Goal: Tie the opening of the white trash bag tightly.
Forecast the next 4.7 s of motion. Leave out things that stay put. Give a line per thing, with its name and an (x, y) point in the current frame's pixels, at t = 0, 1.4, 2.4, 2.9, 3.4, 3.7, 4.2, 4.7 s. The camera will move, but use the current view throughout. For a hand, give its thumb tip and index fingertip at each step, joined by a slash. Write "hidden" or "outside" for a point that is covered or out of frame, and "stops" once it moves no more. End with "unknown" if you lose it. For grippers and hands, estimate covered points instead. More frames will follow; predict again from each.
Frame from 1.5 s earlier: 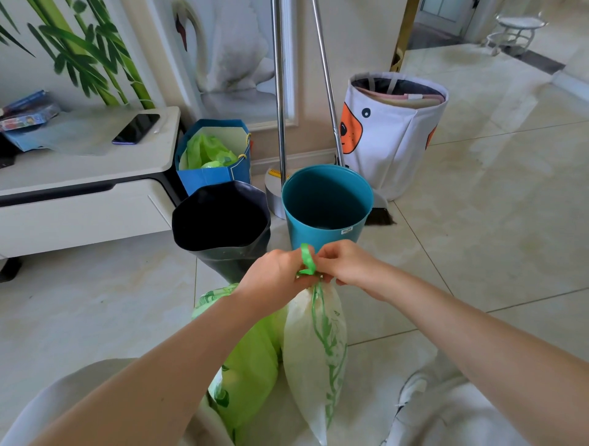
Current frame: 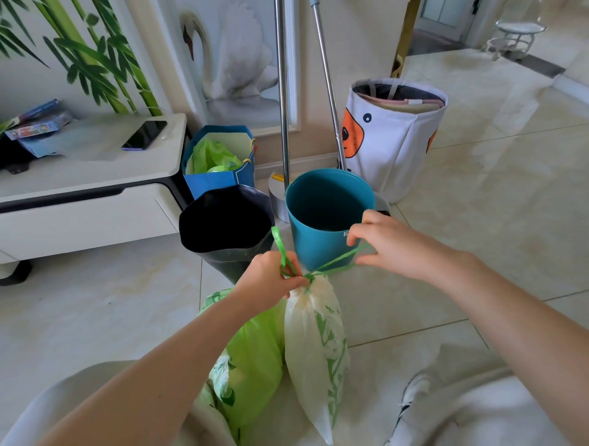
white trash bag with green drawstring: (316, 351) (311, 355) (305, 358) (317, 356) (335, 346) (338, 350) (348, 375) (492, 339)
green trash bag with blue drawstring: (247, 362) (247, 362) (247, 362) (241, 361) (255, 355) (255, 360) (262, 396) (431, 371)
left hand: (307, 279)/(298, 281) (288, 213)/(309, 215) (198, 345)/(200, 348) (262, 255)/(259, 246) (272, 284)/(270, 287) (278, 288)/(274, 298) (296, 233)/(293, 244) (423, 153)/(431, 164)
right hand: (356, 255)/(349, 243) (278, 228)/(292, 237) (285, 226)/(284, 231) (307, 227)/(308, 231) (331, 216)/(330, 219) (328, 220)/(337, 228) (381, 214)/(385, 222) (522, 170)/(534, 176)

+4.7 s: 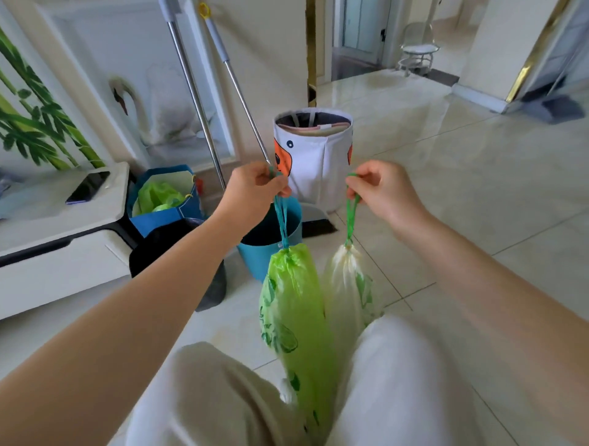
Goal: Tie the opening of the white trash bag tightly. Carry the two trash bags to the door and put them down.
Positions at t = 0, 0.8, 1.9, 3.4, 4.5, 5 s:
white trash bag with green drawstring: (350, 299) (483, 143) hidden hidden hidden hidden
green trash bag with blue drawstring: (296, 326) (442, 135) outside hidden hidden hidden
left hand: (281, 179)/(284, 186) (483, 80)/(488, 86) outside unknown
right hand: (350, 180)/(350, 184) (532, 84)/(530, 89) unknown

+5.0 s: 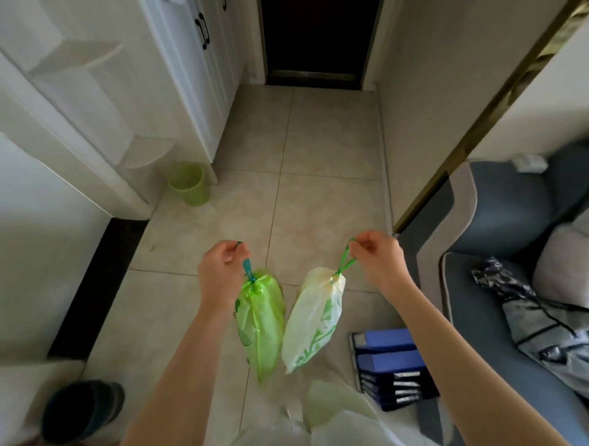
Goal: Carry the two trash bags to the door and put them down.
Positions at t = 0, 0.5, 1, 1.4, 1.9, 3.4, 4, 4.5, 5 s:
white trash bag with green drawstring: (314, 317) (311, 172) (295, 91) (305, 48) (319, 14) outside outside (284, 8) (283, 23)
green trash bag with blue drawstring: (260, 320) (260, 163) (264, 77) (279, 40) (294, 8) outside outside (277, 12) (276, 32)
left hand: (243, 246)/(247, 251) (240, 118)/(244, 123) (264, 54)/(266, 55) (266, 18)/(268, 22) outside outside outside (274, 13)/(274, 13) (278, 34)/(278, 34)
right hand: (352, 243)/(350, 244) (329, 121)/(327, 125) (329, 58)/(326, 59) (324, 17)/(322, 18) outside outside outside (283, 2)/(283, 4) (285, 19)/(286, 17)

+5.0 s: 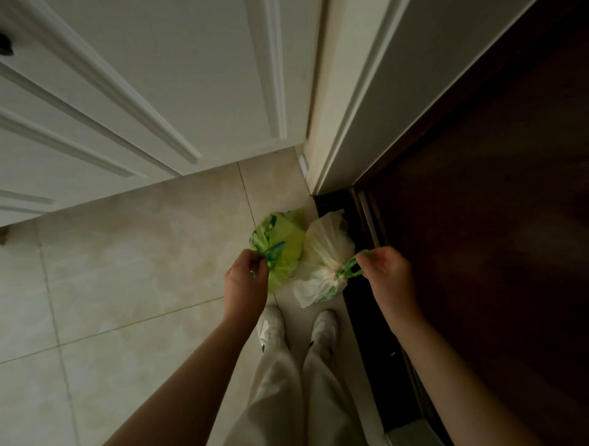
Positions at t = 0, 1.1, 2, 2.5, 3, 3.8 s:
white trash bag with green drawstring: (324, 260) (333, 226) (300, 194) (309, 199) (322, 201) (311, 194)
green trash bag with blue drawstring: (278, 246) (273, 195) (273, 179) (277, 178) (281, 180) (285, 175)
left hand: (263, 260)/(263, 261) (257, 155)/(264, 157) (282, 129)/(285, 133) (288, 134)/(289, 141) (287, 133)/(291, 138) (293, 139)/(295, 141)
right hand: (355, 255)/(362, 258) (388, 191)/(385, 194) (329, 138)/(326, 143) (387, 181)/(372, 178) (412, 157)/(400, 152) (350, 144)/(344, 156)

